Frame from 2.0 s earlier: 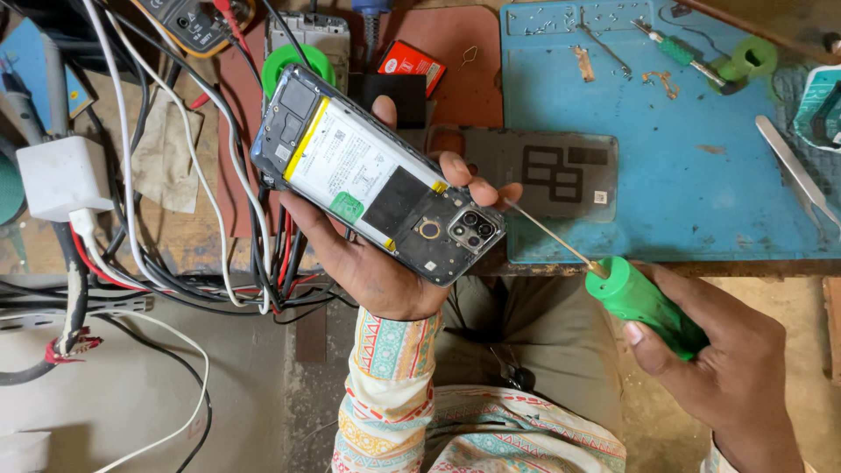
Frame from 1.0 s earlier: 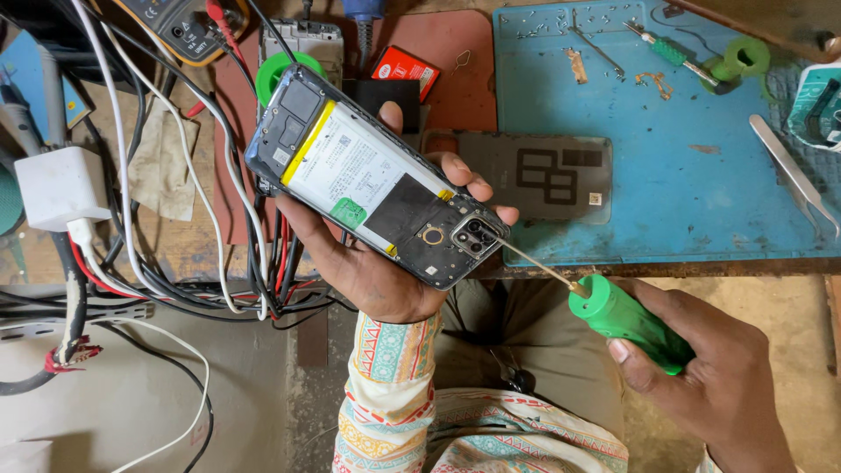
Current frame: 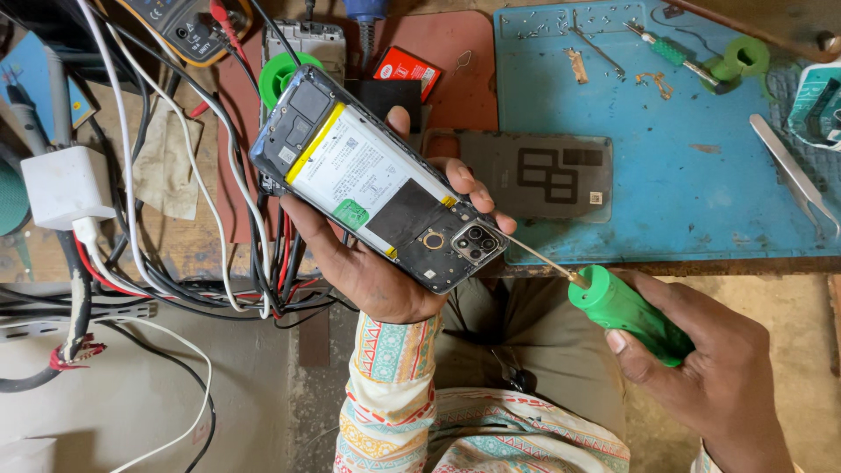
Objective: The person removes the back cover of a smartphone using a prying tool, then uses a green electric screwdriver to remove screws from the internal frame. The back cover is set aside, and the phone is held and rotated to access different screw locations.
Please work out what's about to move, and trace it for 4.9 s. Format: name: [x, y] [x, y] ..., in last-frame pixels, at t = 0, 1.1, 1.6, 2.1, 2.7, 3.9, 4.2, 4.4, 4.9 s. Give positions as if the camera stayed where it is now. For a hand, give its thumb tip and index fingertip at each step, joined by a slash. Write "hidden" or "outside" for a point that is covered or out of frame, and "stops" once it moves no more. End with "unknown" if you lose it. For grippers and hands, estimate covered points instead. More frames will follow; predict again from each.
smartphone with exposed battery: [377, 180] [360, 181] [351, 190] [325, 210] [325, 210] [397, 181] stops
green electric screwdriver: [616, 306] [616, 310] [593, 316] [534, 316] [540, 314] [621, 301] [616, 300] [612, 299] [605, 296]
left hand: [273, 203]/[400, 120] [260, 211]/[374, 135] [258, 228]/[345, 129] [251, 268]/[297, 151] [250, 266]/[295, 145] [294, 182]/[433, 140] stops
right hand: [612, 333]/[626, 275] [612, 339]/[628, 284] [588, 341]/[605, 286] [528, 339]/[544, 297] [533, 335]/[546, 294] [614, 329]/[638, 270] [608, 325]/[631, 266] [606, 325]/[625, 268] [601, 321]/[618, 264]

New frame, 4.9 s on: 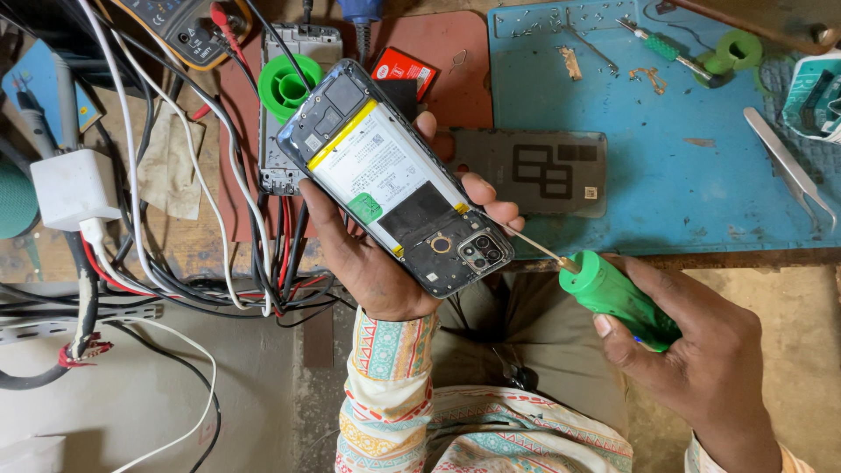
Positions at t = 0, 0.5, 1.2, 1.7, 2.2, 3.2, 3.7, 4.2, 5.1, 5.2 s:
smartphone with exposed battery: [394, 179] [401, 181] [388, 183] [390, 183] [389, 181] [396, 186] [410, 189] [414, 190] [433, 202] [436, 204]
green electric screwdriver: [606, 292] [605, 286] [609, 310] [598, 300] [591, 295] [584, 293] [593, 289] [589, 285] [619, 288] [626, 290]
left hand: [292, 187]/[428, 140] [302, 187]/[417, 121] [291, 197]/[408, 128] [288, 187]/[426, 127] [291, 200]/[403, 129] [300, 198]/[412, 134] [313, 187]/[451, 162] [320, 187]/[463, 157] [422, 207]/[478, 158] [426, 212]/[483, 164]
right hand: [602, 316]/[619, 259] [599, 311]/[615, 253] [605, 334]/[614, 281] [594, 325]/[612, 269] [584, 320]/[602, 268] [578, 316]/[593, 265] [588, 313]/[601, 260] [583, 309]/[599, 260] [615, 311]/[625, 258] [621, 313]/[633, 260]

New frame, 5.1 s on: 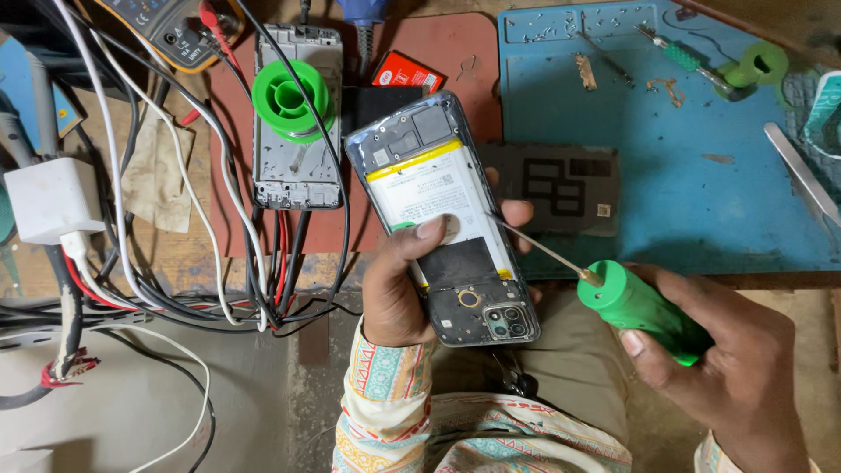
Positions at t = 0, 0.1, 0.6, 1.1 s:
left hand: [431, 226]/[487, 170] [435, 231]/[492, 176] [443, 241]/[502, 185] [446, 245]/[500, 195]
right hand: [626, 328]/[636, 273] [632, 331]/[644, 275] [637, 329]/[654, 272] [631, 319]/[646, 268]

